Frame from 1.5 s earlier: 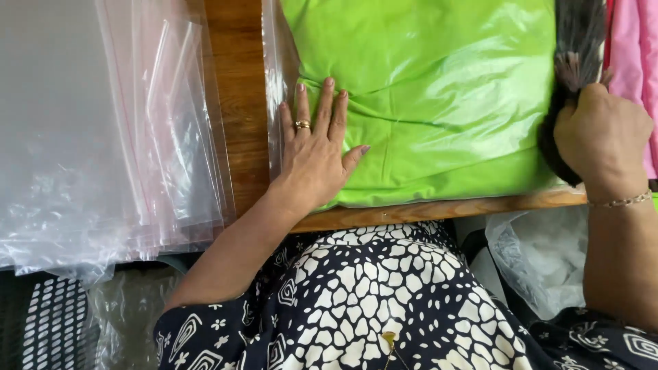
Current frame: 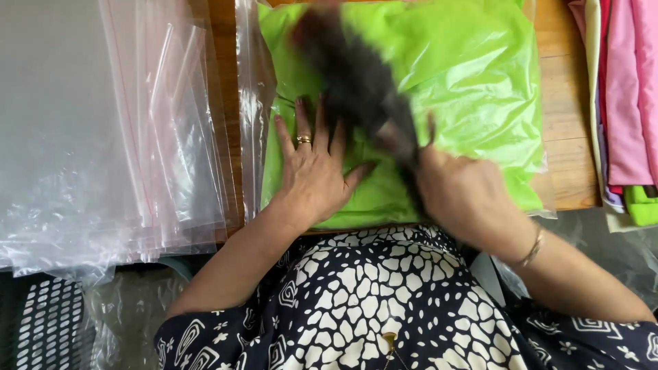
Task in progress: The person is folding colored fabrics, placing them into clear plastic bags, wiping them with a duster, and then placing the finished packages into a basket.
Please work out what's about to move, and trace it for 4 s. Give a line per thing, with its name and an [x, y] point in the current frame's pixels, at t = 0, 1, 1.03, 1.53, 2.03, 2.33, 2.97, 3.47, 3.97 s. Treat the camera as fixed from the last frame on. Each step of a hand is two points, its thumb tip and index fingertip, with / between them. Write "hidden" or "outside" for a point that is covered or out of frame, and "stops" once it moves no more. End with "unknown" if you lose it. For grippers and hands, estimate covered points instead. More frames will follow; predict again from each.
green fabric in clear plastic bag: [401, 113] [387, 112] [386, 111] [419, 29] [380, 89] [388, 64] [399, 74] [397, 75] [402, 80]
dark feather duster: [365, 92] [511, 23] [513, 22] [535, 33] [564, 47] [363, 93] [319, 99] [467, 50] [573, 43]
left hand: [368, 165]/[345, 113] [323, 74]/[245, 25] [323, 75]/[243, 23] [284, 21]/[271, 12] [279, 81]/[277, 69] [376, 126]/[354, 83] [391, 146]/[393, 100] [399, 146]/[377, 90] [394, 150]/[373, 91]
right hand: [423, 162]/[442, 141] [502, 50]/[519, 50] [501, 51]/[518, 51] unknown

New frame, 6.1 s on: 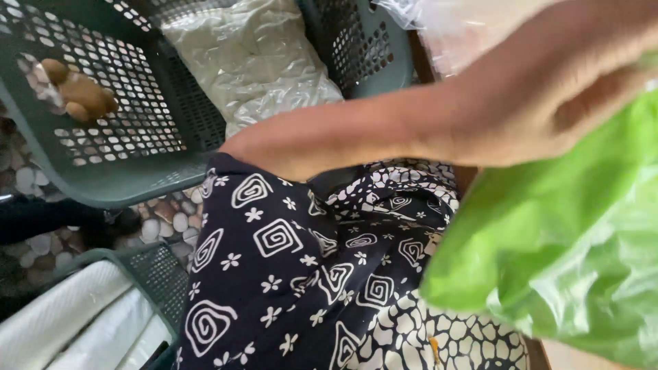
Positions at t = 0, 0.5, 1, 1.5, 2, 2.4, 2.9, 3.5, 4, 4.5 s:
green fabric in clear plastic bag: [565, 236] [463, 69] [365, 67] [362, 55] [341, 46] [357, 20] [365, 30] [361, 24] [384, 28] [384, 26]

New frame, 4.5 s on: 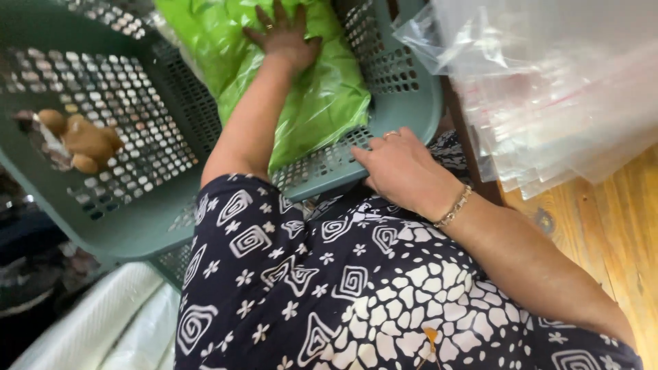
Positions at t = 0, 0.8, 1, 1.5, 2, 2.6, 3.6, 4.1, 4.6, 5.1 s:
green fabric in clear plastic bag: [288, 72] [264, 98] stops
dark feather duster: hidden outside outside outside [604, 202] outside outside outside outside outside
left hand: [320, 39]/[300, 6] outside [631, 104]/[626, 98] outside outside outside outside outside outside outside
right hand: [368, 183]/[355, 154] [568, 253]/[570, 213] [622, 287]/[641, 254] outside [590, 286]/[603, 266] [638, 264]/[648, 253] outside outside outside outside

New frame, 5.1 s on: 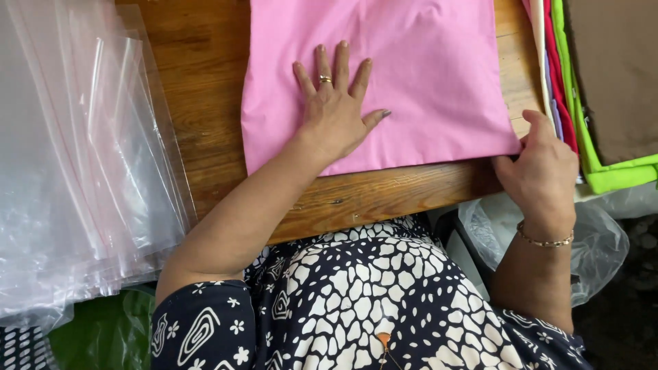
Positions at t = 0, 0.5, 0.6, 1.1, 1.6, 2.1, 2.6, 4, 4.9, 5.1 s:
dark feather duster: [461, 75] [465, 50] [466, 45] [499, 24] [478, 22] [489, 19] [458, 55] [417, 31] [403, 61] [529, 41]
pink fabric: [375, 77] [384, 99] [383, 99] [365, 105] [358, 118] [351, 114] [346, 116] [356, 88] [338, 85] [334, 80]
left hand: [390, 111]/[368, 58] [372, 90]/[348, 39] [372, 95]/[354, 52] [372, 116]/[347, 67] [348, 122]/[313, 105] [325, 94]/[283, 52] [338, 107]/[312, 53] [320, 92]/[280, 59] [317, 110]/[266, 90] [323, 103]/[276, 121]

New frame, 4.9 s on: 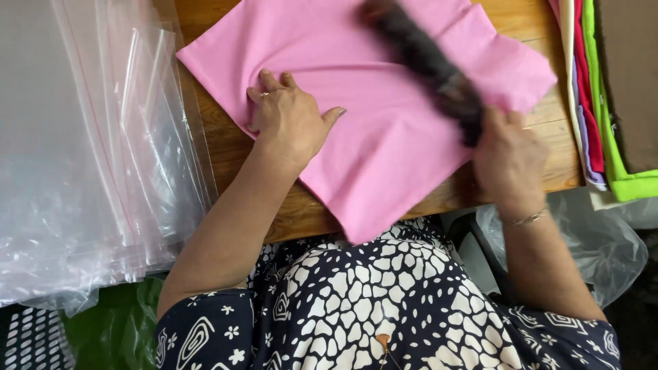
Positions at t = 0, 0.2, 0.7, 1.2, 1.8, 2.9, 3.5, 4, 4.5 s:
dark feather duster: [427, 64] [559, 48] [566, 66] [558, 46] [554, 34] [519, 0] [495, 12] [522, 26] [554, 42]
pink fabric: [365, 87] [361, 82] [366, 93] [374, 98] [393, 107] [381, 104] [378, 120] [530, 43] [365, 97]
left hand: [339, 110]/[289, 88] [345, 104]/[298, 120] [329, 98]/[294, 110] [317, 103]/[329, 113] [320, 91]/[307, 78] [333, 14]/[322, 19] [341, 51]/[327, 53] [311, 30]/[330, 14] [337, 98]/[321, 52]
right hand: [491, 136]/[489, 125] [557, 120]/[560, 122] [567, 139]/[571, 136] [566, 115]/[572, 111] [564, 82]/[570, 89] [513, 18]/[507, 11] [482, 42]/[490, 34] [642, 72]/[623, 58] [523, 103]/[534, 92]

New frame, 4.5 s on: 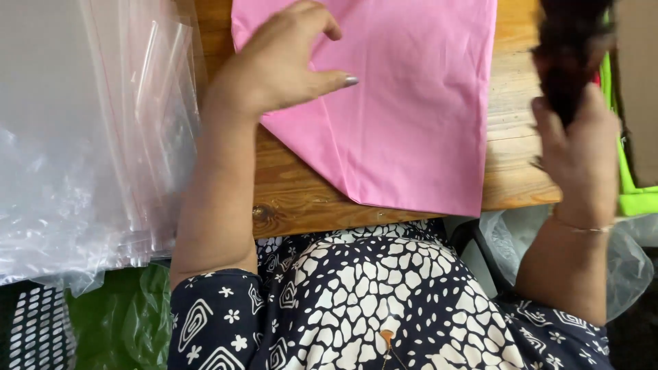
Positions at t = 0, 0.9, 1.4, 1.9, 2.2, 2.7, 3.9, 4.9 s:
dark feather duster: [571, 46] [511, 24] [441, 43] [405, 118] [367, 90] [490, 38] [352, 90] [568, 41]
pink fabric: [380, 92] [409, 99] [397, 101] [346, 120] [341, 117] [341, 108] [393, 105] [390, 113]
left hand: [353, 92]/[339, 47] [434, 181]/[453, 133] [418, 138]/[389, 76] [338, 87]/[343, 74] [375, 114]/[356, 62] [381, 99]/[348, 51] [356, 44]/outside [347, 54]/[324, 16]
right hand: [536, 106]/[548, 96] [544, 73]/[544, 69] [492, 103]/[495, 76] [468, 178]/[473, 179] [462, 159]/[448, 124] [513, 125]/[508, 88] [398, 135]/[382, 100] [574, 107]/[595, 87]

